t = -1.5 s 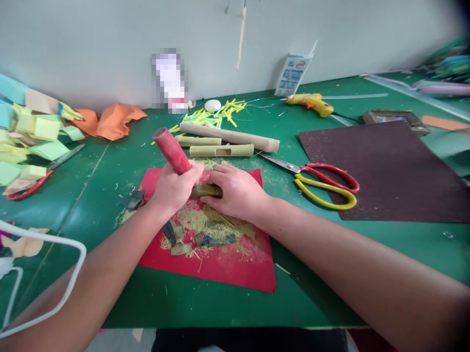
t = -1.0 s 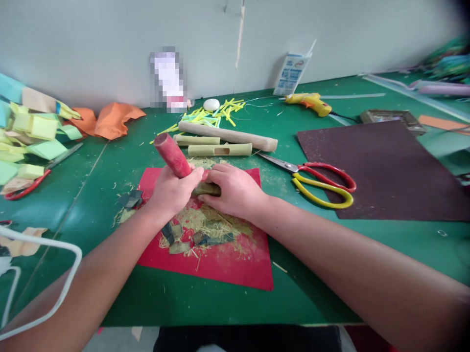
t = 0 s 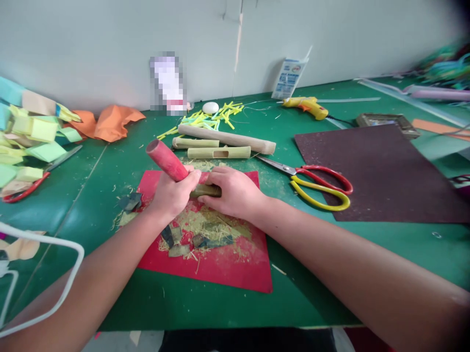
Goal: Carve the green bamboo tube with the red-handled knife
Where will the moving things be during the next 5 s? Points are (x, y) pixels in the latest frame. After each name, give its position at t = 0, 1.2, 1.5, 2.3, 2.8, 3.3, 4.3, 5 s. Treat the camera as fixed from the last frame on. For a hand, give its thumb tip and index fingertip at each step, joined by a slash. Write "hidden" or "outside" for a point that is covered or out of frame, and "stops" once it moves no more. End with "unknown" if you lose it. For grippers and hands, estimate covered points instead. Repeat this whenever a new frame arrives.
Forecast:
red-handled knife: (173, 166) (168, 168) (169, 167) (167, 168) (160, 172) (155, 193) (154, 186) (171, 168)
left hand: (197, 173)/(186, 187) (196, 172)/(189, 188) (196, 172)/(189, 190) (195, 168)/(191, 188) (190, 164)/(192, 190) (192, 180)/(190, 177) (185, 176)/(186, 187) (203, 173)/(195, 180)

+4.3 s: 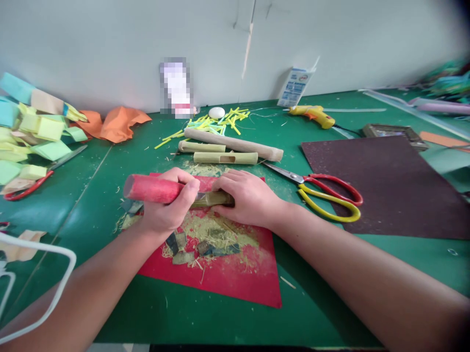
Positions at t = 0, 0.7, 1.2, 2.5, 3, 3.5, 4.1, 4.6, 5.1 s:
red-handled knife: (162, 191) (179, 172) (182, 166) (178, 184) (181, 189) (186, 176) (174, 166) (183, 176) (180, 172)
left hand: (194, 181)/(194, 192) (212, 179)/(203, 186) (202, 185)/(198, 185) (208, 178)/(202, 185) (210, 181)/(204, 186) (209, 175)/(203, 187) (201, 175)/(191, 189) (207, 174)/(203, 186) (207, 177)/(197, 191)
right hand: (217, 207)/(216, 197) (214, 207)/(215, 194) (213, 206)/(215, 195) (213, 204)/(216, 194) (212, 203)/(216, 195) (209, 202)/(214, 199) (208, 202)/(218, 202) (208, 200)/(212, 197) (208, 197)/(215, 199)

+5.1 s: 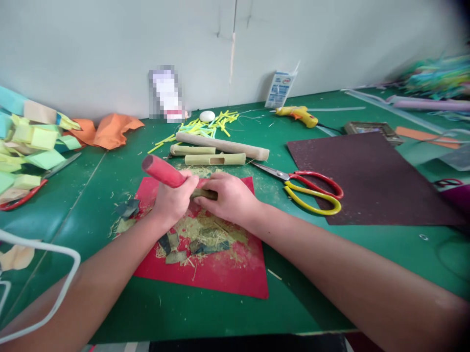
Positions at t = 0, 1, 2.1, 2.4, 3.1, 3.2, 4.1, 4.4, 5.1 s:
red-handled knife: (170, 175) (172, 175) (175, 175) (176, 176) (173, 175) (174, 176) (173, 179) (172, 178) (179, 183)
left hand: (197, 178)/(188, 192) (197, 177)/(187, 190) (198, 172)/(194, 185) (199, 174)/(194, 187) (197, 173)/(191, 186) (198, 174)/(192, 187) (198, 174)/(194, 186) stops

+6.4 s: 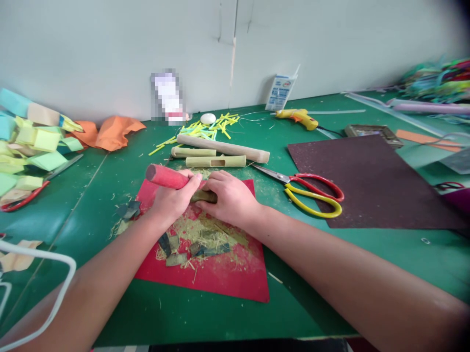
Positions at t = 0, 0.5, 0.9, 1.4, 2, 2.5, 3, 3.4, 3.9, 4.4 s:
red-handled knife: (173, 179) (150, 174) (134, 192) (138, 196) (155, 190) (167, 183) (169, 182) (180, 185) (177, 187) (174, 184)
left hand: (198, 176)/(195, 188) (183, 171)/(177, 188) (175, 172)/(176, 193) (178, 173)/(181, 193) (180, 166)/(182, 172) (194, 176)/(192, 190) (194, 175)/(193, 186) (199, 179)/(196, 190) (197, 183)/(198, 193) (198, 181)/(189, 194)

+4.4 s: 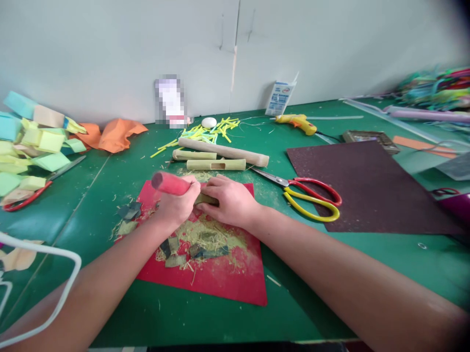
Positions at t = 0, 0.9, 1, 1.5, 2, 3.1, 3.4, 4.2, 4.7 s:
red-handled knife: (175, 186) (168, 187) (162, 192) (168, 188) (172, 194) (179, 186) (168, 174) (174, 183) (178, 179)

